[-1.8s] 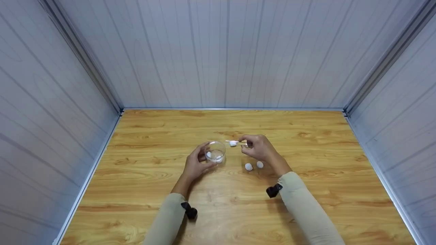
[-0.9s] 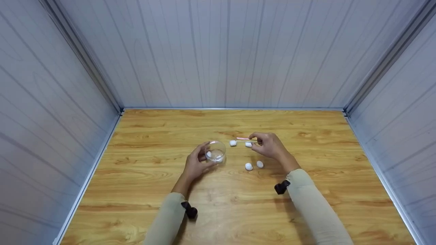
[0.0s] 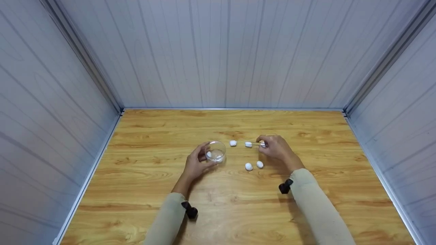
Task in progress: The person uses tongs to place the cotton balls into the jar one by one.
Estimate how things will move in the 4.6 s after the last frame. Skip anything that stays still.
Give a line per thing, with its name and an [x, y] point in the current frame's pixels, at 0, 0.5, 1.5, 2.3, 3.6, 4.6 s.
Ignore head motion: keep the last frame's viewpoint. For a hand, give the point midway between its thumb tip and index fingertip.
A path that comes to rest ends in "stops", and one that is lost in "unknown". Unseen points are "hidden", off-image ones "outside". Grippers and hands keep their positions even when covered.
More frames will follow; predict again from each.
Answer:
white cotton ball: [249, 144] [249, 144] [249, 145] [250, 144] [248, 138] [245, 136]

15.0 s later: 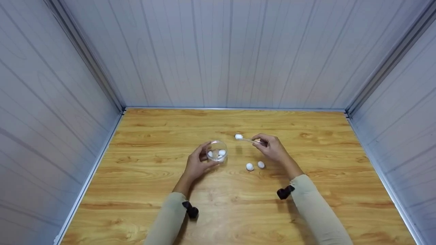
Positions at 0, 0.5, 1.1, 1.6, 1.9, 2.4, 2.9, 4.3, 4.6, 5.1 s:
small metal tongs: [251, 141] [250, 142] [243, 142] [237, 143] [234, 145] [232, 146] [232, 146] [241, 142] [244, 140] [249, 138]
white cotton ball: [239, 137] [237, 138] [231, 139] [225, 140] [221, 142] [218, 144] [216, 154] stops
right hand: [250, 141] [248, 143] [242, 142] [236, 144] [233, 145] [230, 146] [230, 146] [241, 143] [244, 141] [250, 140]

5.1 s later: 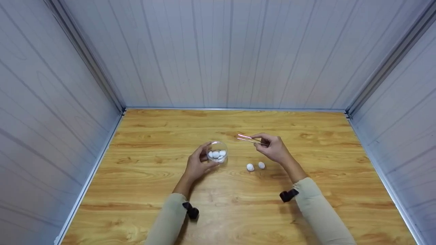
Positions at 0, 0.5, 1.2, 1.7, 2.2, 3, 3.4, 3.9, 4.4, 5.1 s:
small metal tongs: [249, 139] [256, 140] [265, 140] [272, 140] [275, 142] [276, 148] stops
right hand: [250, 141] [256, 141] [265, 141] [272, 142] [275, 144] [275, 149] stops

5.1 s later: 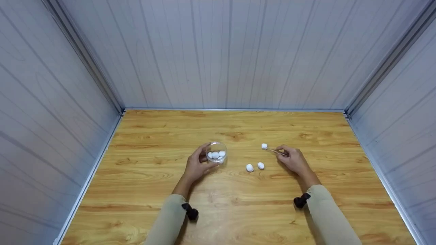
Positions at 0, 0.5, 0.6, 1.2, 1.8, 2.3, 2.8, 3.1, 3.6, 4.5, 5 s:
small metal tongs: [275, 151] [276, 150] [276, 149] [279, 147] [275, 145] [269, 144] [265, 143] [262, 142] [256, 142] [244, 144] [238, 145]
white cotton ball: [264, 146] [265, 146] [266, 145] [267, 142] [262, 141] [258, 140] [253, 139] [250, 139] [244, 139] [231, 141] [225, 143]
right hand: [274, 151] [275, 151] [276, 151] [278, 148] [274, 146] [269, 145] [265, 144] [263, 144] [257, 144] [244, 144] [238, 145]

